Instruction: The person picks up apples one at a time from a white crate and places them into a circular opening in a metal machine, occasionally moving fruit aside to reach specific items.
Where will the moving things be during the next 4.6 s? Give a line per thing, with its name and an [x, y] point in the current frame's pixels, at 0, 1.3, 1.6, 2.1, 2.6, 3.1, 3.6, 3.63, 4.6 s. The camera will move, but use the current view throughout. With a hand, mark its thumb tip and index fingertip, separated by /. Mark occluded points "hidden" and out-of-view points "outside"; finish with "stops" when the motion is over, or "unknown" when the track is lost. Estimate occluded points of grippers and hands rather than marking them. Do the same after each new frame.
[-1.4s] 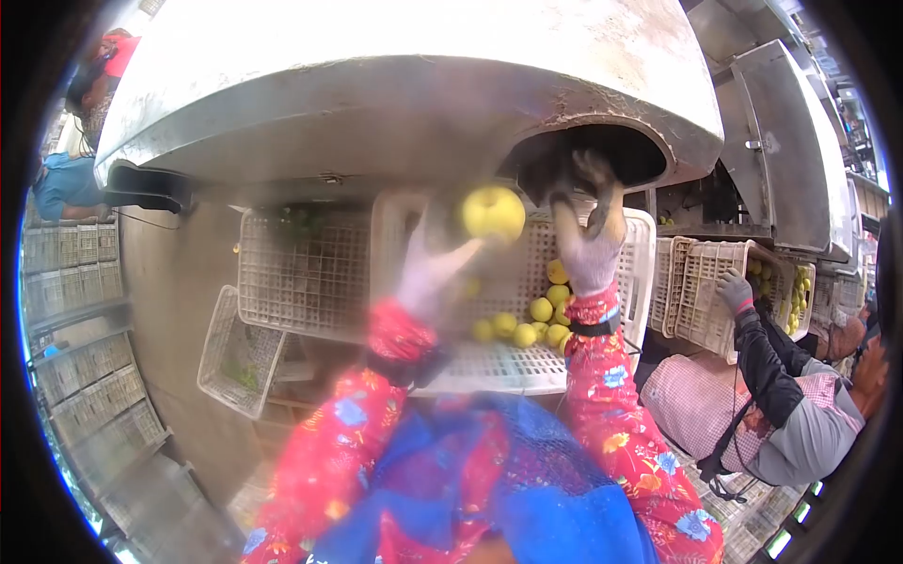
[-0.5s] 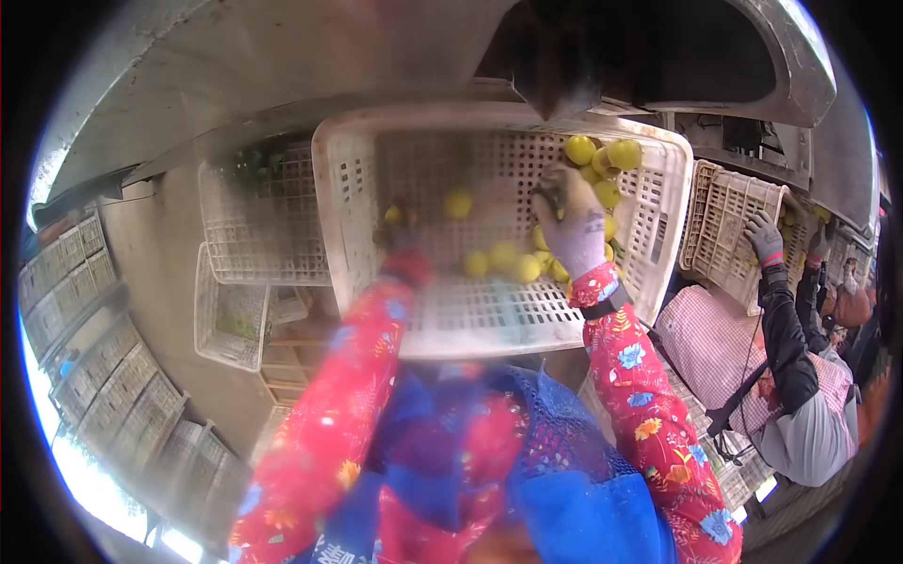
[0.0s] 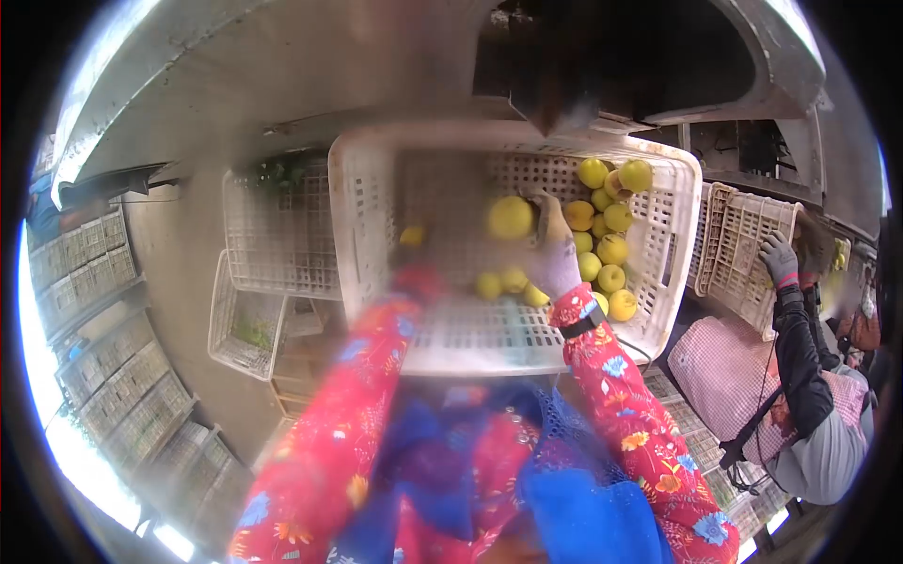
yellow-green apple: [509, 219] [567, 50] hidden hidden hidden hidden hidden hidden hidden
yellow-green apple: hidden hidden [610, 173] [628, 201] [601, 138] hidden hidden hidden hidden
pale yellow apple: hidden hidden hidden hidden [476, 200] [465, 160] [560, 56] [558, 54] hidden
small golden apple: [412, 237] [412, 237] [412, 237] [414, 247] [420, 239] [435, 218] [448, 182] [446, 179] hidden
left hand: [426, 281]/[427, 257] [427, 278]/[425, 264] [419, 277]/[417, 265] [472, 270]/[480, 248] [491, 263]/[474, 158] [474, 243]/[443, 122] [444, 237]/[430, 158] [441, 234]/[426, 154] [447, 215]/[430, 168]
right hand: [501, 238]/[528, 193] [534, 71]/[604, 36] [616, 177]/[641, 157] [626, 219]/[642, 189] [571, 178]/[651, 135] [497, 289]/[546, 177] [554, 81]/[612, 45] [557, 80]/[617, 45] [543, 70]/[607, 54]

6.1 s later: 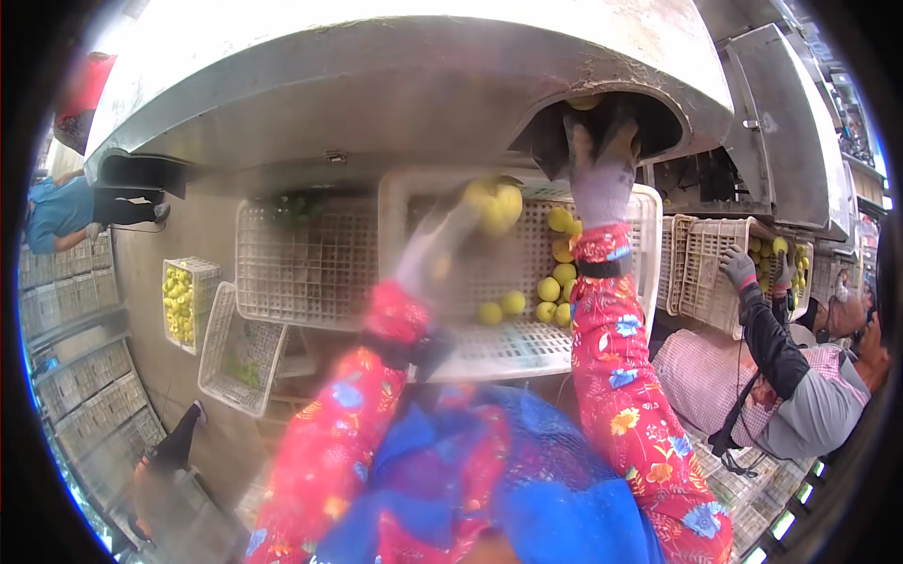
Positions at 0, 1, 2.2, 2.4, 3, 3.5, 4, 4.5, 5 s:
yellow-green apple: hidden hidden [576, 189] [573, 139] hidden hidden hidden hidden hidden
yellow-green apple: hidden [484, 293] [510, 209] [497, 203] [574, 141] hidden hidden hidden hidden
yellow apple: hidden hidden hidden hidden [509, 204] [526, 167] [572, 92] hidden hidden
left hand: [470, 208]/[487, 191] [483, 295]/[478, 277] [492, 217]/[490, 195] [480, 198]/[474, 183] [498, 204]/[508, 174] [534, 192]/[513, 149] [511, 223]/[505, 206] [565, 232]/[565, 222] [536, 263]/[536, 226]
right hand: [563, 131]/[611, 104] [515, 299]/[521, 281] [561, 212]/[600, 170] [562, 154]/[608, 131] [556, 163]/[606, 130] [544, 201]/[566, 153] [579, 130]/[612, 107] [581, 244]/[594, 223] [541, 262]/[561, 223]

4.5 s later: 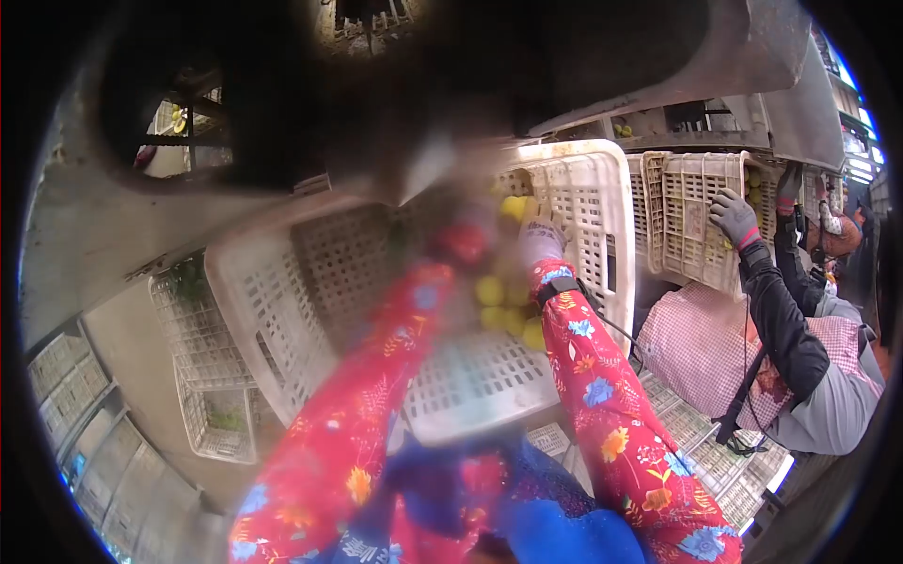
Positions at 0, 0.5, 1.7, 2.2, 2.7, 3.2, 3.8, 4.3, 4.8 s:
yellow apple: hidden [440, 287] [411, 19] hidden hidden hidden hidden hidden hidden
pale yellow apple: hidden hidden [235, 368] [326, 358] [391, 201] hidden hidden hidden hidden
yellow apple: hidden hidden [280, 443] [318, 444] [306, 337] [303, 260] hidden hidden hidden
large yellow apple: hidden hidden hidden hidden hidden hidden hidden [510, 230] [485, 295]
left hand: [499, 215]/[497, 201] [448, 315]/[437, 258] [236, 423]/[245, 338] [245, 389]/[310, 307] [318, 331]/[293, 246] [300, 352]/[316, 301] [403, 291]/[385, 264] [488, 275]/[486, 255] [420, 322]/[398, 271]
right hand: [523, 232]/[536, 199] [447, 331]/[470, 256] [390, 64]/outside [334, 447]/[366, 303] [379, 263]/[446, 171] [324, 374]/[329, 277] [463, 85]/[526, 8] [500, 247]/[511, 215] [474, 353]/[529, 241]

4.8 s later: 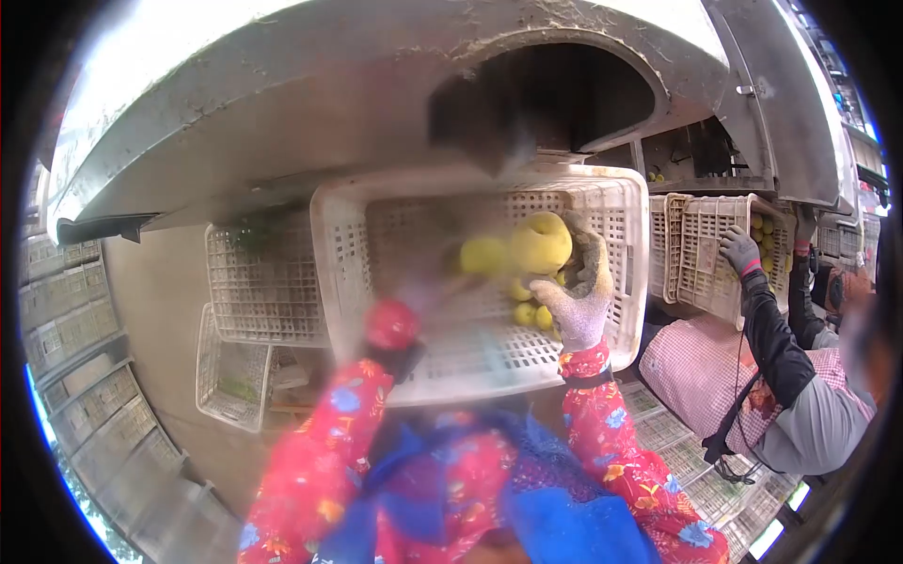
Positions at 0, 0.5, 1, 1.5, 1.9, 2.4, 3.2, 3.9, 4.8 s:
large yellow apple: [540, 243] [515, 75] hidden hidden hidden hidden hidden hidden hidden
pale yellow apple: [484, 257] [403, 251] [465, 240] [521, 68] hidden hidden hidden hidden hidden
golden apple: hidden [385, 301] [427, 302] [408, 202] [453, 186] [504, 99] hidden hidden hidden
yellow-green apple: hidden hidden hidden hidden hidden hidden [534, 255] [543, 229] [487, 128]
golden apple: hidden hidden hidden hidden hidden hidden hidden [506, 291] [416, 288]
yellow-green apple: hidden hidden hidden hidden hidden hidden hidden [494, 251] [406, 247]
yellow-green apple: hidden hidden hidden hidden hidden hidden hidden [456, 306] [380, 313]
left hand: [479, 280]/[465, 243] [391, 289]/[407, 228] [416, 245]/[434, 204] [393, 229]/[382, 170] [480, 221]/[435, 143] [430, 230]/[406, 190] [518, 289]/[525, 282] [428, 274]/[447, 289] [359, 286]/[395, 271]
right hand: [529, 280]/[571, 214] [505, 114]/[565, 82] [463, 289]/[520, 200] [513, 105]/[571, 75] [473, 219]/[504, 172] [474, 114]/[540, 85] [526, 267]/[539, 248] [544, 254]/[568, 196] [464, 147]/[515, 115]

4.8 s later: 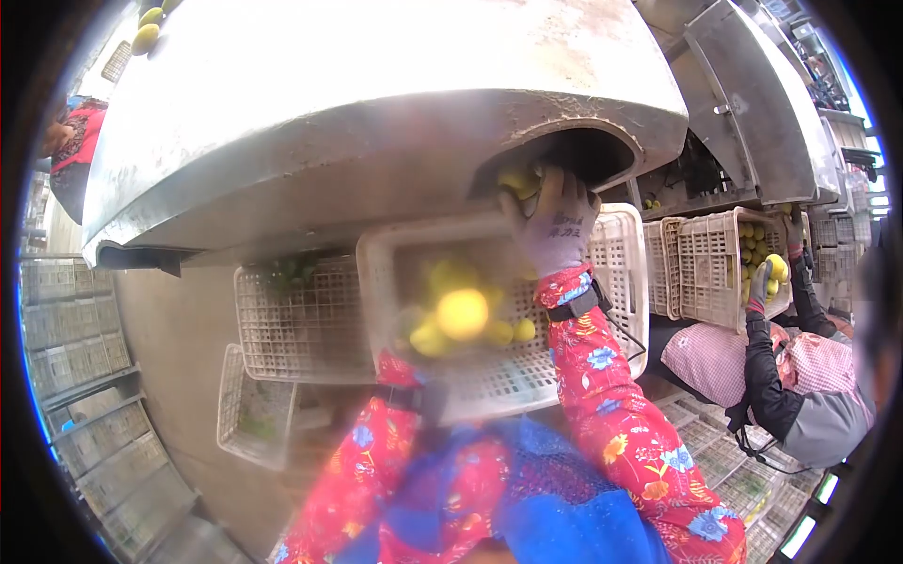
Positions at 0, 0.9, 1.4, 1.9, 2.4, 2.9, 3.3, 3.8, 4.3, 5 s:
golden apple: [461, 313] [481, 291] [514, 176] hidden hidden hidden hidden hidden hidden hidden
yellow-green apple: [451, 279] [453, 249] [455, 272] [502, 250] hidden hidden hidden hidden hidden hidden
yellow-green apple: [430, 336] [441, 305] [443, 329] [471, 311] [460, 242] hidden hidden hidden hidden hidden
yellow-green apple: hidden hidden hidden hidden hidden hidden [533, 262] [528, 285] hidden hidden
yellow apple: hidden hidden hidden hidden hidden hidden [491, 310] [481, 280] [459, 261] hidden
left hand: [414, 312]/[441, 300] [446, 289]/[439, 258] [424, 299]/[443, 270] [470, 263]/[481, 251] [463, 252]/[464, 228] [485, 292]/[472, 267] [487, 317]/[484, 301] [484, 298]/[466, 259] [453, 292]/[425, 236] [453, 346]/[448, 330]
right hand: [503, 195]/[539, 170] [477, 329]/[500, 262] [514, 205]/[544, 163] [494, 281]/[528, 227] [513, 229]/[539, 167] [512, 165]/[550, 134] [545, 279]/[543, 252] [525, 312]/[550, 261] [510, 174]/[547, 146] [514, 154]/[545, 138]

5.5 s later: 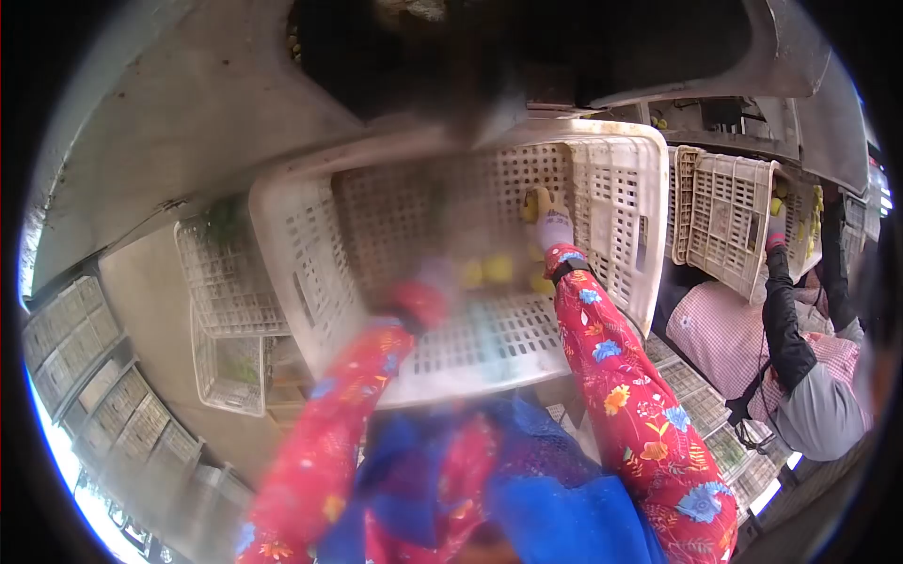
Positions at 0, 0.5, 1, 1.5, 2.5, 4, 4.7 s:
yellow apple with stem: [532, 207] [509, 201] hidden hidden hidden hidden hidden
yellow apple: hidden hidden [307, 292] [485, 36] hidden hidden hidden
yellow-green apple: hidden hidden [329, 376] [330, 259] outside hidden hidden
yellow-green apple: hidden hidden hidden hidden hidden [327, 242] [468, 8]
left hand: [451, 289]/[461, 270] [457, 289]/[446, 243] [248, 350]/[308, 227] [284, 249]/[313, 192] [423, 254]/[422, 225] [351, 301]/[318, 181] [436, 270]/[425, 244]
right hand: [530, 225]/[539, 194] [485, 252]/[555, 179] [445, 170]/[522, 41] [447, 51]/[534, 17] [456, 28]/outside [462, 82]/[528, 34] [455, 47]/[529, 11]

